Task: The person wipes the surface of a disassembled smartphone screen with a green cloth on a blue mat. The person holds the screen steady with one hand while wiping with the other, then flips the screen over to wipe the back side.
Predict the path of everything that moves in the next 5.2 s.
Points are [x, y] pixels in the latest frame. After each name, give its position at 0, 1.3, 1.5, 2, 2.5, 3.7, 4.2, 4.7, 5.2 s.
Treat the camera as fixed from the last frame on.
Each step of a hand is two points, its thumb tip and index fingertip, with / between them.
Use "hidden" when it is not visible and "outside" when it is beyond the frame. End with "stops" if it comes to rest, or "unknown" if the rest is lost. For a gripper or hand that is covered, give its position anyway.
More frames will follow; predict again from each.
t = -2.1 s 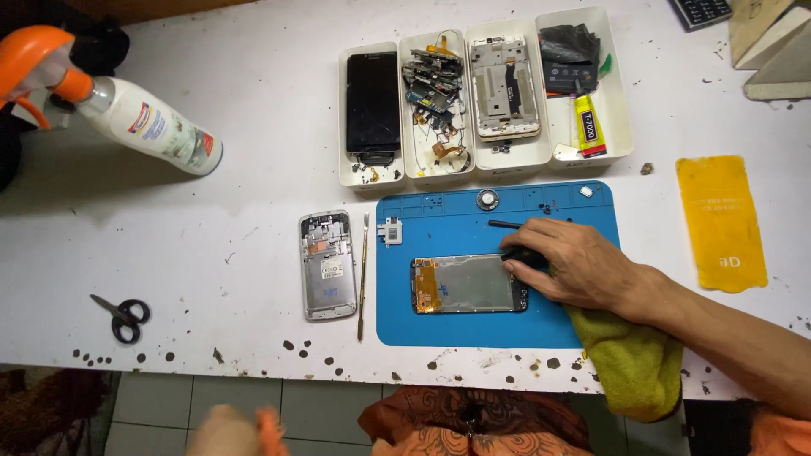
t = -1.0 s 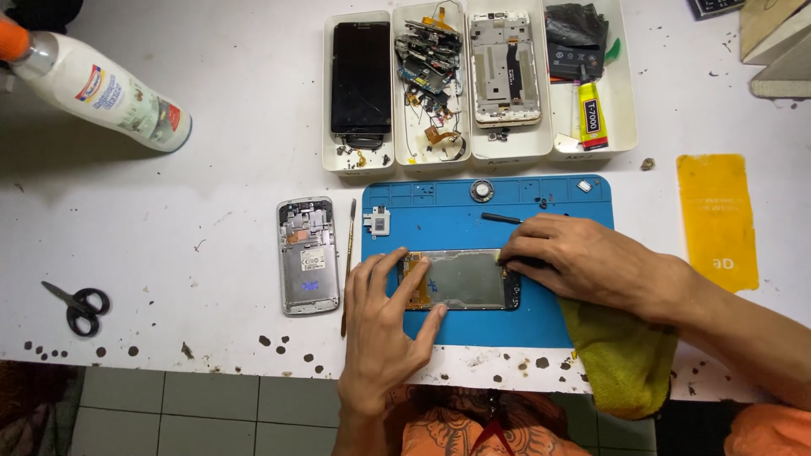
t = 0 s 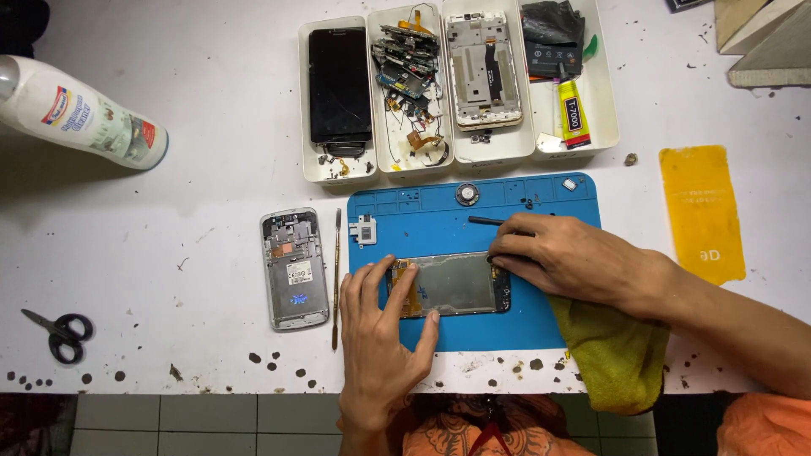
right hand: [497, 265]/[491, 254] [508, 264]/[501, 248] [502, 279]/[494, 266] [508, 282]/[501, 270] [514, 284]/[507, 271] [512, 278]/[508, 265] [518, 279]/[508, 264] [530, 272]/[523, 257] [525, 286]/[503, 248]

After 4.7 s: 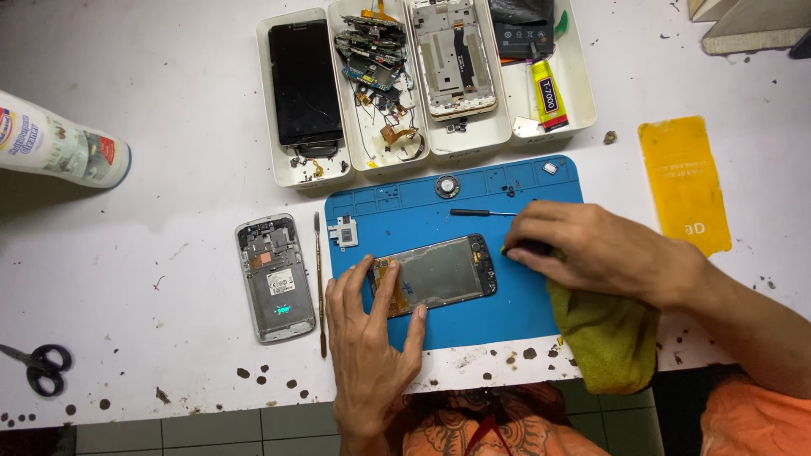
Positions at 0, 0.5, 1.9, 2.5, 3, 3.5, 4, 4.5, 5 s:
left hand: [421, 308]/[394, 262] [421, 307]/[394, 261] [488, 321]/[495, 328] [500, 300]/[496, 287] [469, 299]/[459, 260] [457, 302]/[478, 267] [458, 304]/[485, 267] stops
right hand: [515, 262]/[507, 247] [510, 278]/[485, 240] [517, 271]/[513, 251] [517, 280]/[521, 268] [515, 272]/[532, 265] [517, 255]/[505, 241] [519, 263]/[511, 247] [507, 257]/[509, 249] [508, 256]/[507, 252]

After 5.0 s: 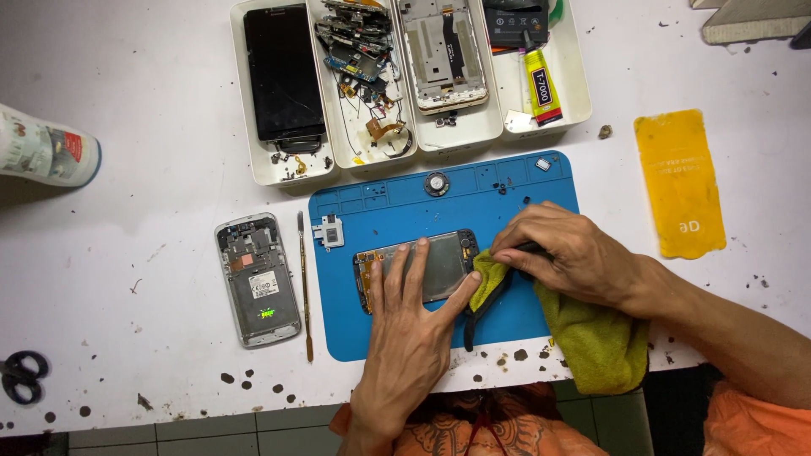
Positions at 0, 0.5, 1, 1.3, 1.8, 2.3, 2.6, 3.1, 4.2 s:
left hand: [447, 308]/[476, 271] [451, 303]/[458, 267] stops

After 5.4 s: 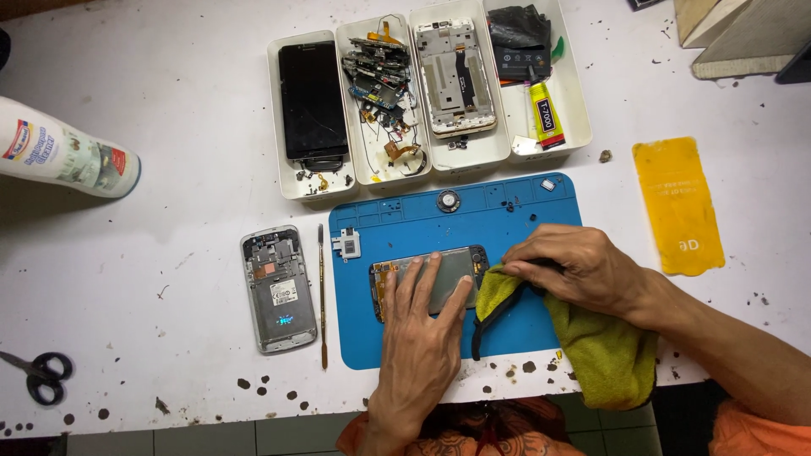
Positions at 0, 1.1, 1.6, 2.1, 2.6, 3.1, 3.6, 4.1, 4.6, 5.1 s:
left hand: [460, 310]/[468, 278] [460, 310]/[468, 278] [461, 311]/[467, 279] [461, 311]/[468, 278] [460, 311]/[468, 279] [460, 311]/[468, 279] [445, 320]/[468, 278] [445, 316]/[468, 278] [446, 313]/[468, 278] [456, 311]/[468, 278]
right hand: [510, 275]/[502, 263] [508, 276]/[501, 265] [512, 271]/[507, 265] [510, 273]/[505, 267] [516, 261]/[515, 251] [511, 279]/[508, 273] [514, 270]/[515, 262] [508, 266]/[507, 255] [510, 264]/[510, 256] [512, 260]/[508, 250]

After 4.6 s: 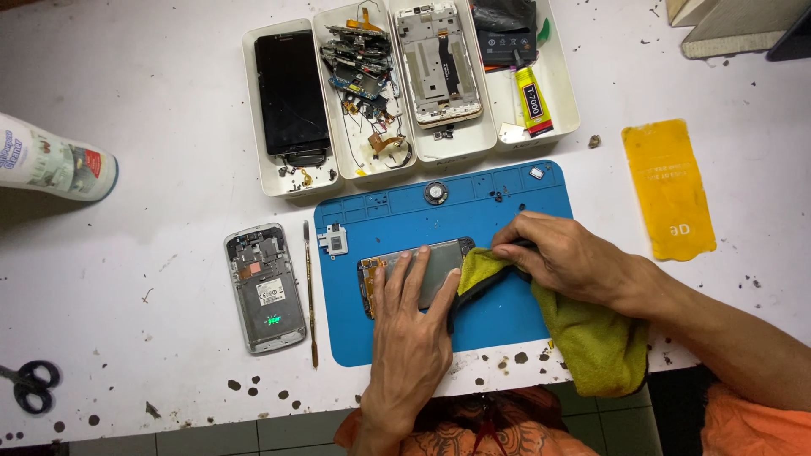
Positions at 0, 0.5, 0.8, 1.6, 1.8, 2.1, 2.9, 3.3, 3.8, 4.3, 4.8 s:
left hand: [436, 307]/[456, 271] [445, 304]/[456, 271] [442, 306]/[456, 271] [439, 307]/[457, 272] [451, 304]/[457, 272] [447, 303]/[458, 272] [450, 303]/[456, 272] [452, 303]/[443, 275] [406, 309]/[398, 286] [414, 311]/[407, 281] [413, 309]/[407, 281]
right hand: [498, 255]/[499, 247] [501, 251]/[496, 241] [499, 258]/[496, 251] [500, 261]/[499, 256] [510, 265]/[506, 261] [499, 275]/[500, 267] [505, 273]/[503, 267] [508, 283]/[508, 279] [496, 276]/[500, 269] stops

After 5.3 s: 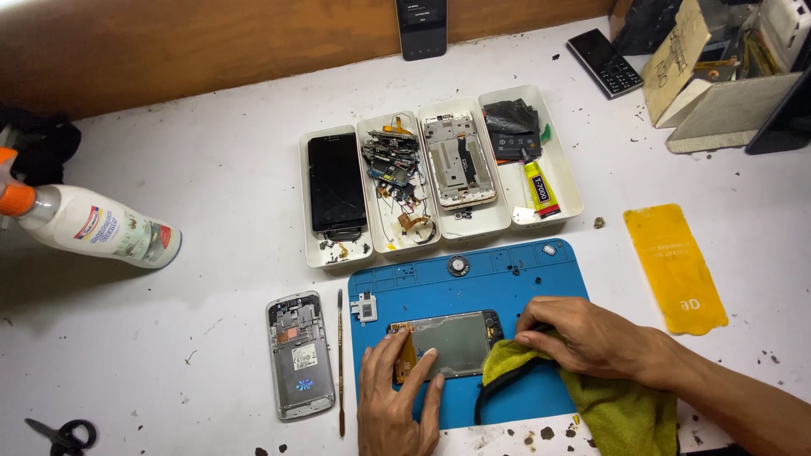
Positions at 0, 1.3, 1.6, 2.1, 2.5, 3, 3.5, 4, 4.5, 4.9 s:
left hand: [440, 377]/[432, 349] [455, 397]/[442, 357] [456, 396]/[444, 356] [451, 400]/[454, 361] [457, 405]/[453, 362] stops
right hand: [519, 342]/[523, 339] [518, 332]/[517, 329] [518, 335]/[517, 333] [521, 345]/[523, 342] [524, 349]/[524, 344] [522, 327]/[523, 320] [525, 329]/[526, 322] [522, 326]/[524, 317] [520, 323]/[523, 316] [521, 315]/[522, 308]

